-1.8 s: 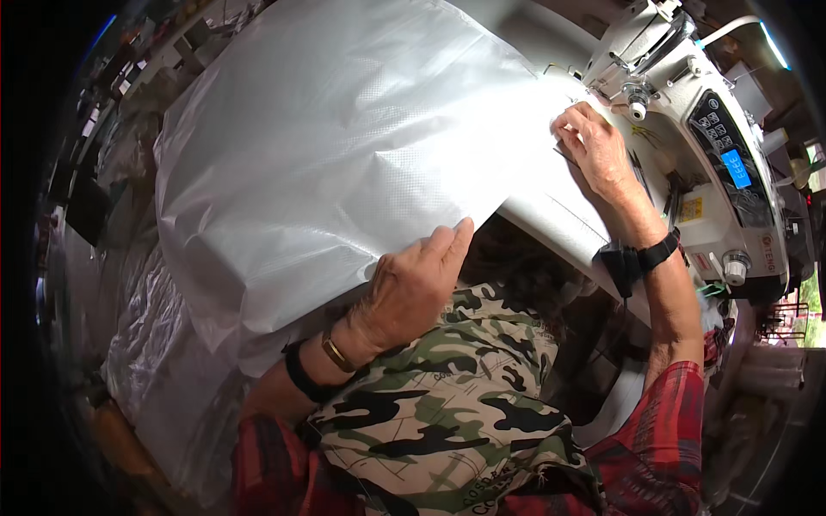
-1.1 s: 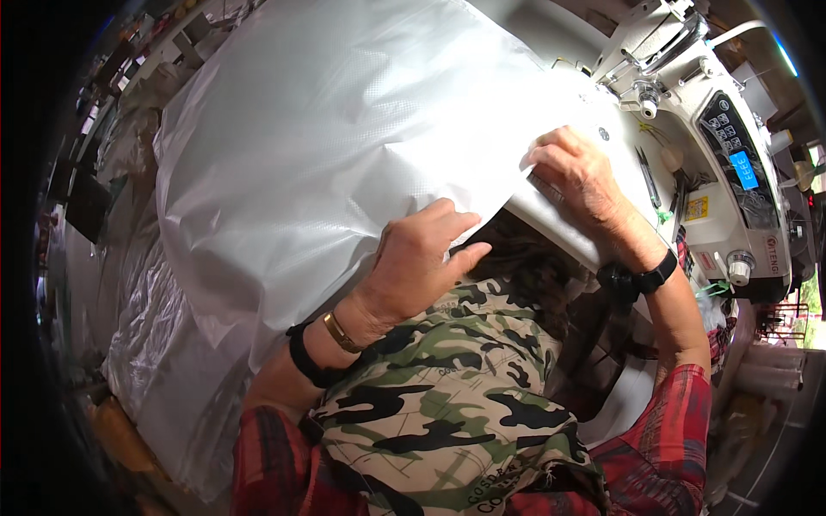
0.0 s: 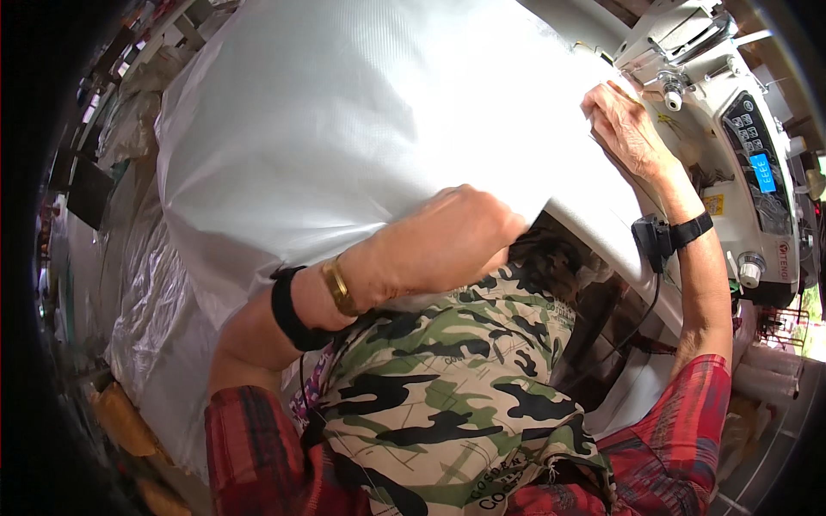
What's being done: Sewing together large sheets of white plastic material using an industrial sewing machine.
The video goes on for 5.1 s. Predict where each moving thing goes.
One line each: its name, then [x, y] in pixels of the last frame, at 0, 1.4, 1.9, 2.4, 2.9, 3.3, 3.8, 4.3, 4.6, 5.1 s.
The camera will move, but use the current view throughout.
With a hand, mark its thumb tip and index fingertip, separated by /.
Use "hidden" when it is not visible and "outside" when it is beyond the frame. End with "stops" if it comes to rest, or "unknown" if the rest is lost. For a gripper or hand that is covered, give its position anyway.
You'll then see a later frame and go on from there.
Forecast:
large white plastic sheeting: [374, 148] [392, 126] [393, 120] [408, 100] [414, 79] [423, 75] [392, 112] [383, 100] [402, 104] [421, 142]
left hand: [492, 236]/[513, 211] [512, 250]/[534, 229] [531, 226]/[535, 225] [505, 216]/[510, 206] [549, 156]/[543, 153] [583, 113]/[577, 106] [414, 83]/[404, 42] [422, 62]/[418, 29] [421, 61]/[416, 28] [427, 77]/[417, 32]
right hand: [602, 110]/[598, 105] [591, 118]/[598, 119] [565, 166]/[570, 152] [486, 279]/[491, 280] [560, 143]/[569, 120] [584, 125]/[578, 117] [573, 155]/[593, 127] [419, 228]/[428, 245] [436, 235]/[433, 268] [573, 299]/[577, 309]

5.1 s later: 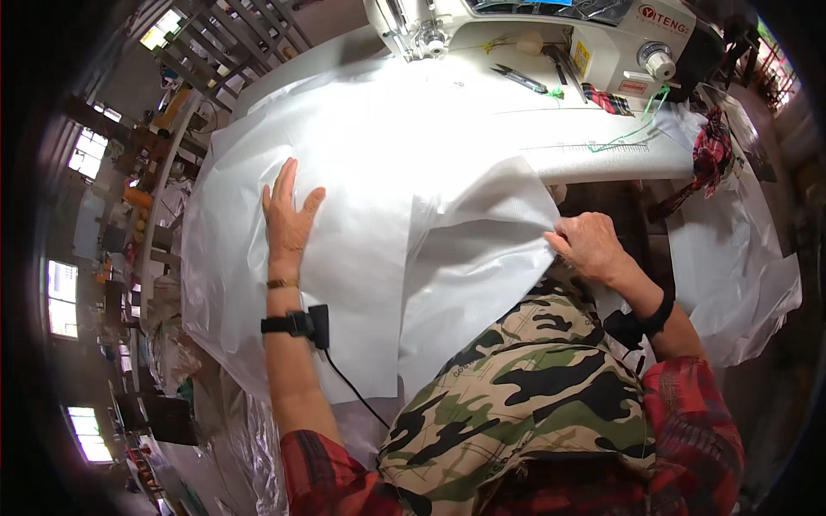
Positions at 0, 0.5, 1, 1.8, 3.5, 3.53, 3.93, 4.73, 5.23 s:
large white plastic sheeting: [348, 226] [344, 228] [342, 235] [344, 238] [318, 268] [318, 266] [316, 259] [304, 211] [311, 247]
left hand: [323, 185]/[299, 162] [401, 293]/[404, 257] [391, 287]/[384, 278] [418, 296]/[425, 307] [446, 300]/[441, 305] [447, 300]/[443, 303] [440, 303]/[442, 304] [366, 300]/[369, 297] [409, 317]/[409, 307]
right hand: [550, 235]/[565, 239] [416, 254]/[421, 261] [439, 296]/[443, 308] [424, 366]/[442, 363] [482, 302]/[494, 294] [476, 305]/[488, 297] [454, 327]/[463, 320] [335, 288]/[320, 284] [425, 198]/[425, 188]

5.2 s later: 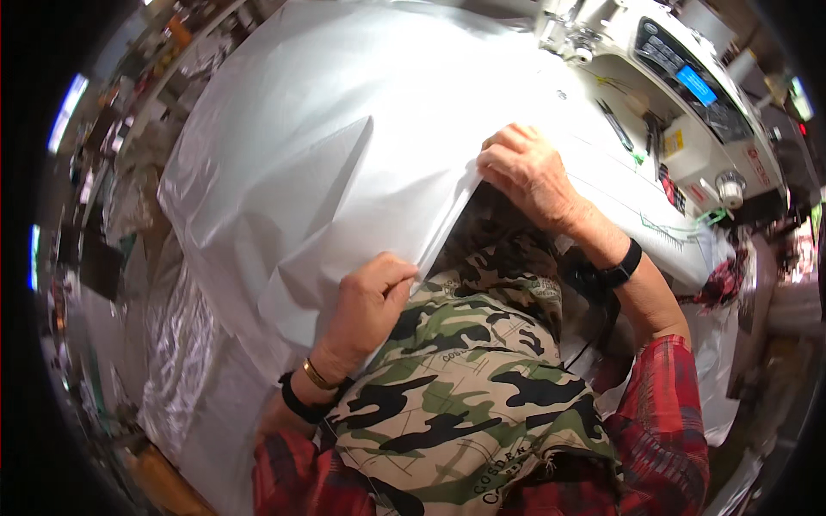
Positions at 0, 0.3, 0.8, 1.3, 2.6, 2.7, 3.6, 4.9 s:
large white plastic sheeting: [342, 161] [324, 181] [322, 179] [329, 181] [355, 126] [355, 122] [348, 137] [379, 160]
left hand: [405, 281]/[409, 271] [405, 283]/[412, 253] [416, 253]/[412, 244] [403, 253]/[414, 232] [510, 168]/[497, 167] [516, 149]/[505, 148] [393, 152]/[386, 115] [365, 129]/[370, 106]
right hand: [482, 175]/[488, 166] [487, 171]/[486, 161] [488, 170]/[493, 161] [504, 141]/[517, 121] [529, 120]/[534, 103] [534, 120]/[535, 101] [544, 179]/[541, 175] [538, 241]/[546, 244]

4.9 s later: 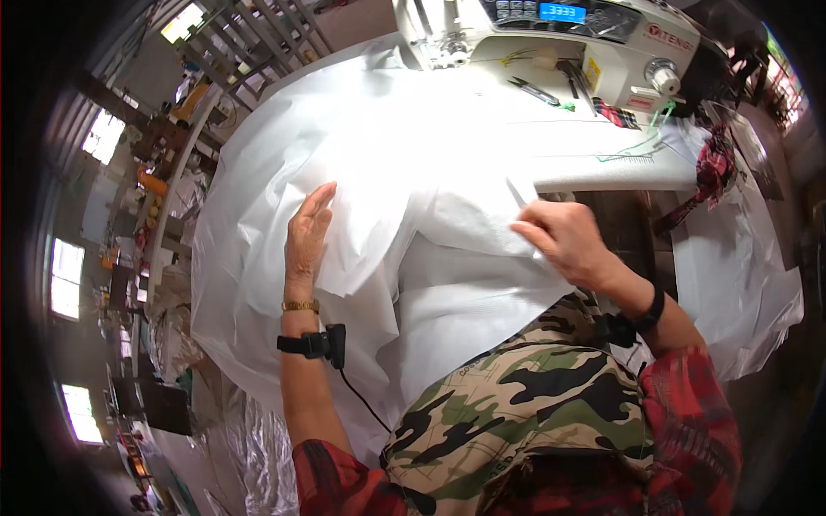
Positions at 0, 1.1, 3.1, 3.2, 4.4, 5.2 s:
large white plastic sheeting: [355, 226] [368, 246] [373, 257] [374, 256] [361, 262] [348, 251]
left hand: [334, 206]/[334, 186] [479, 330]/[469, 321] [466, 312]/[461, 320] [466, 312]/[461, 322] [468, 306]/[470, 308] [444, 305]/[448, 310]
right hand: [513, 228]/[525, 227] [495, 324]/[469, 294] [471, 361]/[490, 352] [470, 362]/[490, 353] [530, 340]/[529, 332] [464, 368]/[464, 351]

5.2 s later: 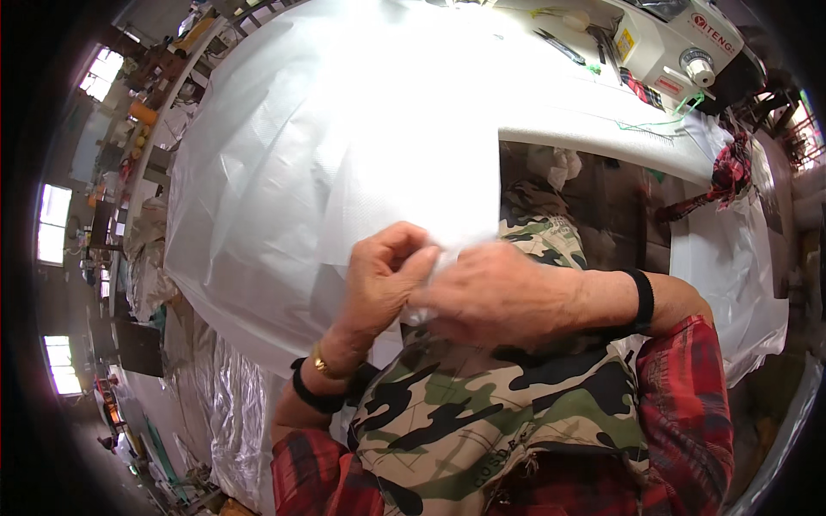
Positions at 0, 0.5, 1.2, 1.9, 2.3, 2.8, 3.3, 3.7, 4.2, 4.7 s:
large white plastic sheeting: [329, 174] [315, 95] [308, 160] [316, 214] [315, 216] [315, 224] [305, 221] [302, 215] [298, 173] [313, 141]
left hand: [429, 248]/[433, 254] [425, 125]/[418, 131] [439, 268]/[441, 271] [446, 268]/[447, 274] [451, 272]/[429, 236] [430, 277]/[423, 231] [427, 264]/[421, 232] [422, 262]/[424, 232] [409, 273]/[410, 243] [444, 284]/[454, 257]
right hand: [443, 322]/[445, 303] [383, 127]/[387, 93] [464, 241]/[463, 237] [463, 258]/[445, 248] [458, 258]/[457, 250] [442, 254]/[441, 243] [429, 222]/[436, 207] [441, 198]/[457, 163] [451, 118]/[465, 92] [451, 70]/[460, 52]

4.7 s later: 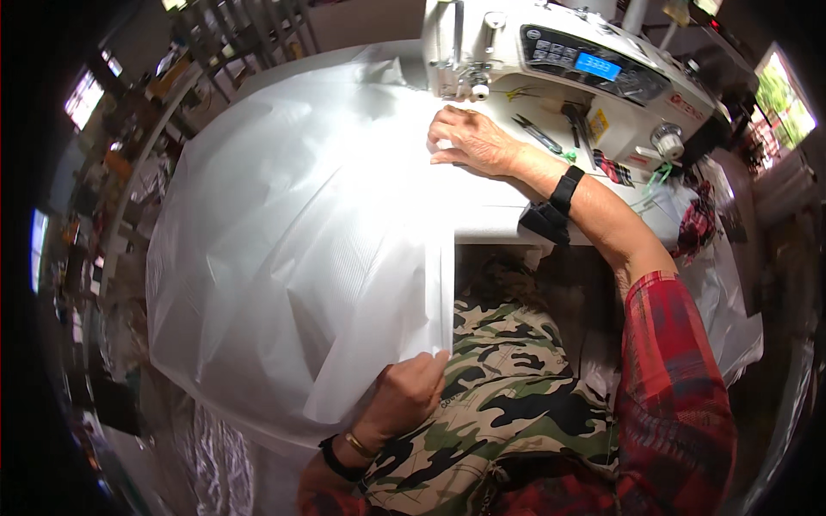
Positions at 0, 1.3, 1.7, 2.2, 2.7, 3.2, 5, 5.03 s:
large white plastic sheeting: [303, 245] [297, 223] [267, 226] [283, 236] [287, 231] [277, 239] [289, 199] [295, 193]
left hand: [440, 378]/[448, 354] [389, 386]/[390, 355] [389, 383]/[395, 356] [381, 384]/[388, 365] [426, 375]/[429, 357] [463, 369]/[465, 354] [443, 187]/[446, 174] [443, 183]/[443, 175]
right hand: [433, 165]/[442, 146] [357, 248]/[371, 251] [371, 256]/[385, 256] [449, 295]/[459, 291] [352, 228]/[343, 223] [445, 176]/[447, 163] [465, 153]/[452, 152] [462, 153]/[450, 152]

